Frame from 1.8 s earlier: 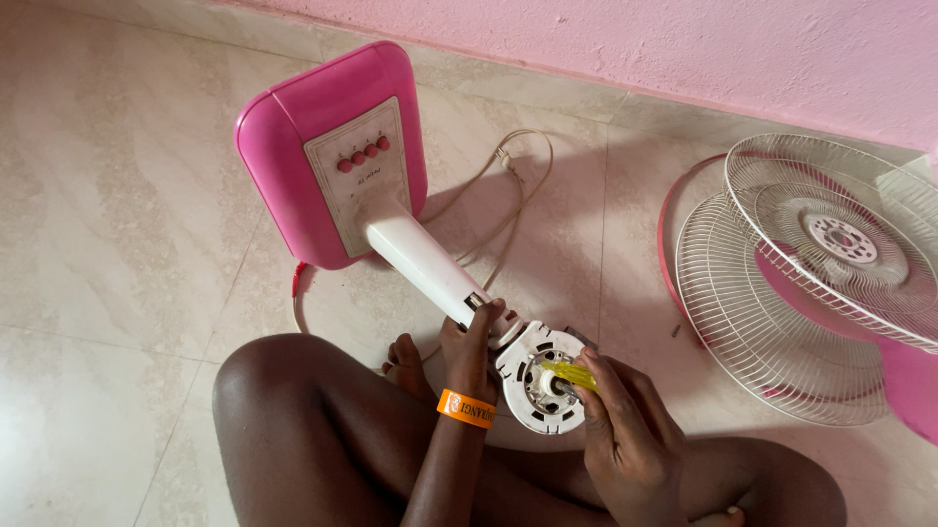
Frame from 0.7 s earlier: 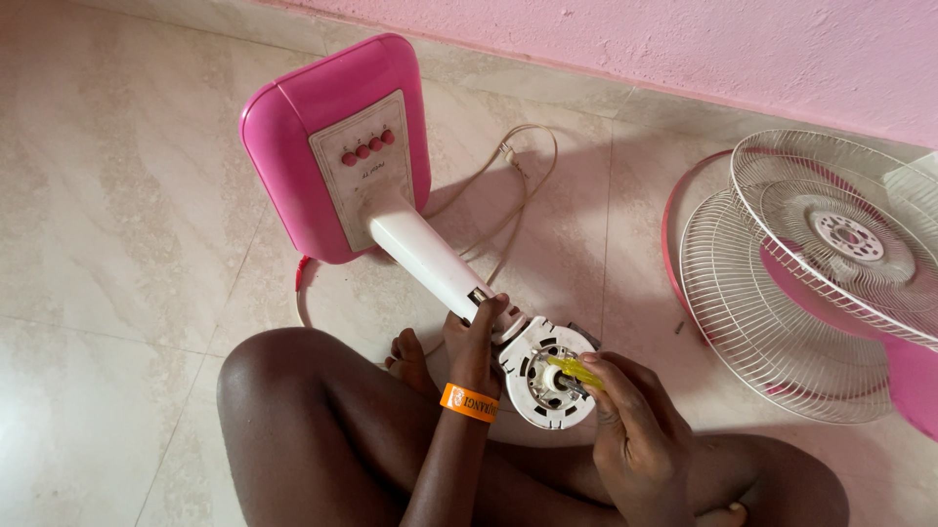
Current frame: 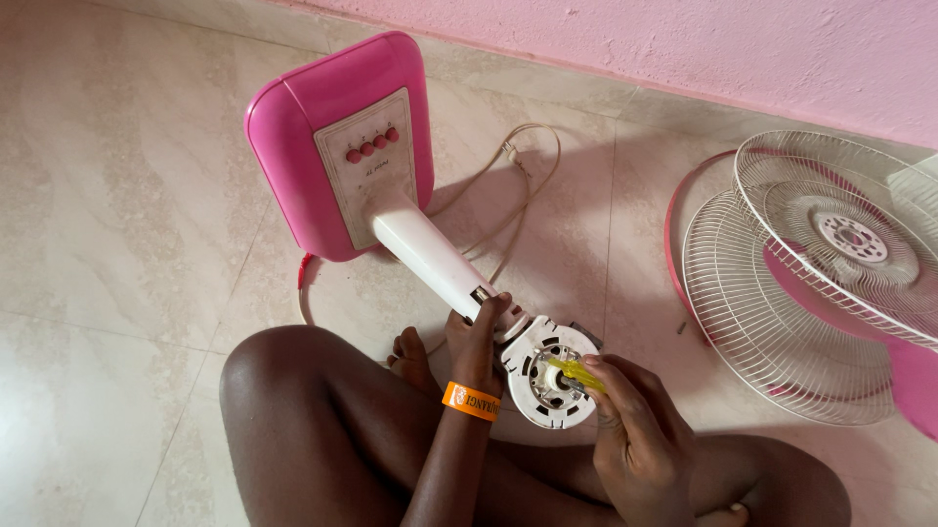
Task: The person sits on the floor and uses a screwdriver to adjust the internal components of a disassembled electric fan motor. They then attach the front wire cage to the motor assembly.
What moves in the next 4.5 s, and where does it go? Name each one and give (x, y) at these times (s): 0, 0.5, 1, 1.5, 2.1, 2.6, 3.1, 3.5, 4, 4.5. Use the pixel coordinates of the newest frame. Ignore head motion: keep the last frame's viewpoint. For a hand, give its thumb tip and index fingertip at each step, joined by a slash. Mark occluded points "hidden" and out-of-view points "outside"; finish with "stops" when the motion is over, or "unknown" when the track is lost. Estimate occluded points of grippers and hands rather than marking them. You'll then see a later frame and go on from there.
right hand: (591, 384)/(597, 356) (589, 381)/(595, 353) (586, 379)/(595, 354) (577, 378)/(605, 358) (572, 370)/(600, 339) (580, 374)/(591, 341) (573, 370)/(591, 353) (562, 373)/(584, 350) (577, 373)/(583, 344) (565, 376)/(590, 355)

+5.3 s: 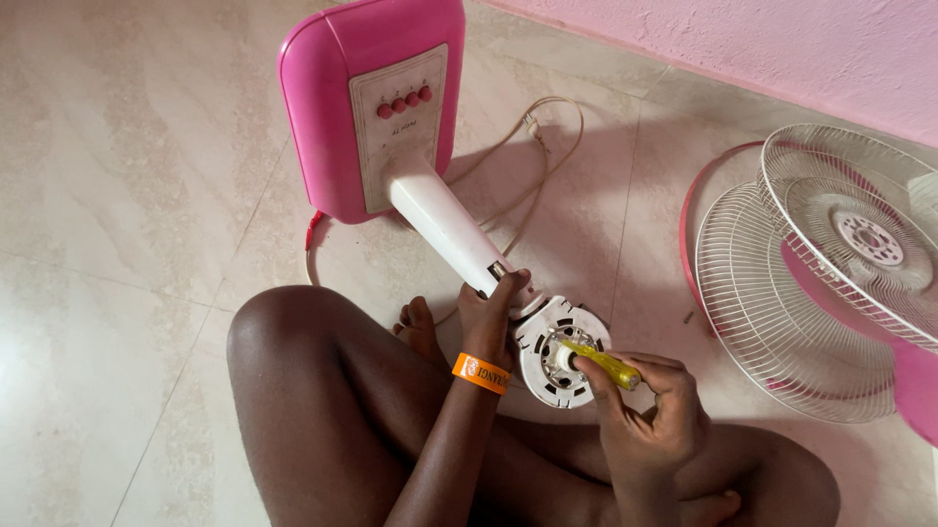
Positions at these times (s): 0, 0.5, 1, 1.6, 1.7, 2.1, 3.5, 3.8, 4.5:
yellow screwdriver: (601, 363) (604, 368) (607, 355) (612, 366) (609, 364) (602, 359) (638, 395) (639, 395) (628, 391)
right hand: (582, 358)/(628, 363) (590, 350)/(617, 387) (589, 346)/(621, 357) (612, 378)/(654, 361) (611, 374)/(647, 359) (606, 369)/(637, 353) (641, 404)/(680, 388) (644, 403)/(681, 388) (629, 400)/(668, 388)

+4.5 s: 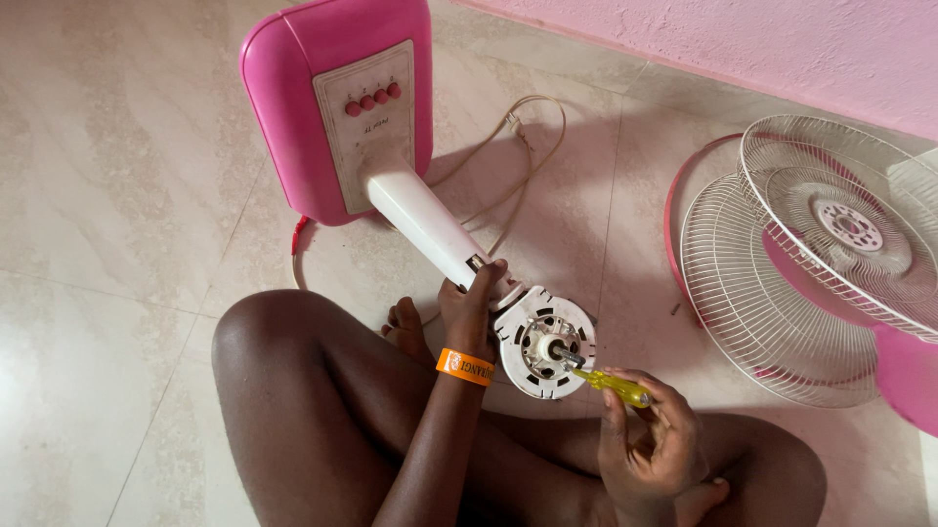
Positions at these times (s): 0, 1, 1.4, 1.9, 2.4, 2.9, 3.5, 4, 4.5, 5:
yellow screwdriver: (610, 382) (636, 355) (628, 353) (622, 342) (616, 342) (621, 336) (622, 335) (619, 346) (621, 346) (630, 343)
right hand: (611, 391)/(648, 378) (644, 371)/(674, 353) (641, 369)/(659, 348) (641, 345)/(642, 332) (628, 345)/(639, 330) (626, 334)/(651, 321) (626, 320)/(658, 341) (629, 320)/(632, 365) (620, 313)/(639, 378) (595, 326)/(608, 325)

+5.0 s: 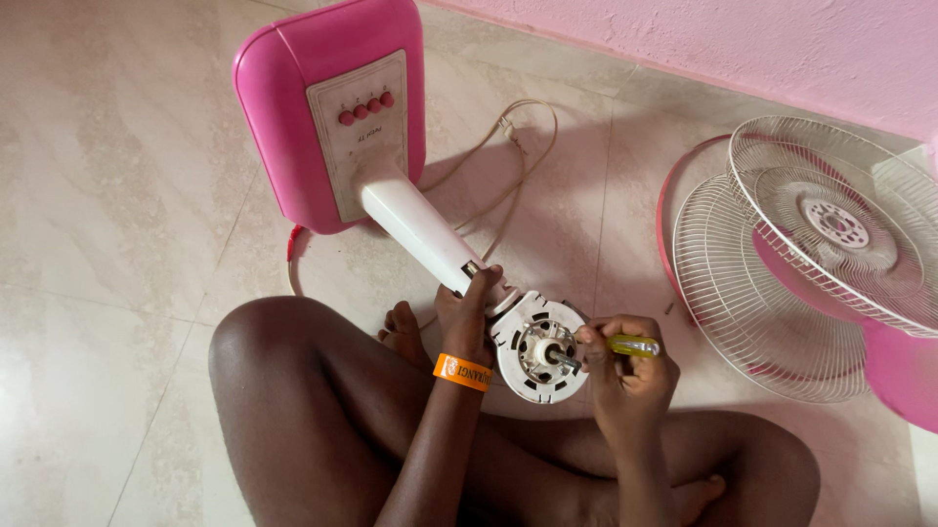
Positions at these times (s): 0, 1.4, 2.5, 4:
yellow screwdriver: (621, 344) (608, 342) (650, 343) (605, 317)

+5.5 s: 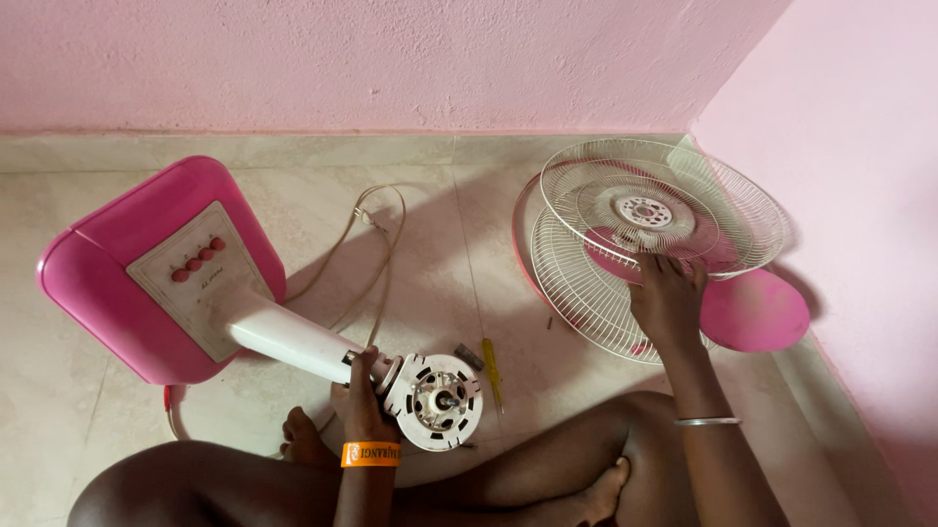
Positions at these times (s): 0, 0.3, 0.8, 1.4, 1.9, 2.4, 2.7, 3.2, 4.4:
white wire fan cage: (646, 212) (645, 213) (648, 211) (618, 203) (544, 296) (502, 351) (487, 358) (471, 364) (474, 360)
left hand: (370, 351)/(366, 355) (371, 352)/(368, 357) (373, 350)/(369, 353) (373, 347)/(370, 353) (372, 344)/(366, 351) (407, 332)/(423, 335) (401, 328)/(419, 330) (395, 329)/(415, 331) (387, 333)/(414, 334)
right hand: (627, 284)/(637, 255) (627, 274)/(636, 259) (649, 275)/(647, 258) (657, 309)/(643, 299) (619, 476)/(611, 475) outside outside/(576, 526) outside outside/(552, 523)

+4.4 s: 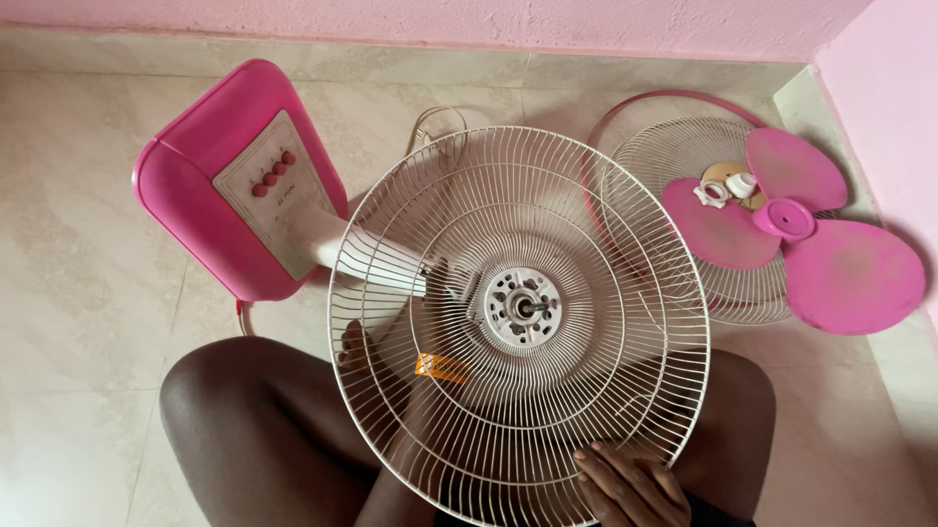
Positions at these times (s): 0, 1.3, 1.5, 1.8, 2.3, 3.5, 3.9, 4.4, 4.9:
white wire fan cage: (522, 307) (519, 311) (521, 310) (523, 310) (528, 312) (526, 310) (531, 312) (548, 314) (537, 293)
left hand: (437, 271)/(462, 276) (302, 285)/(334, 277) (356, 269)/(360, 264) (346, 263)/(366, 268) (351, 267)/(370, 268) (351, 279)/(357, 278) (419, 303)/(401, 268) (539, 292)/(542, 277) (698, 207)/(705, 196)
right hand: (591, 488)/(585, 473) (584, 490)/(577, 477) (578, 491)/(573, 479) (570, 515)/(566, 484) (669, 322)/(690, 291) (657, 314)/(669, 280) (658, 313)/(670, 278) (658, 318)/(662, 293) (705, 229)/(714, 216)

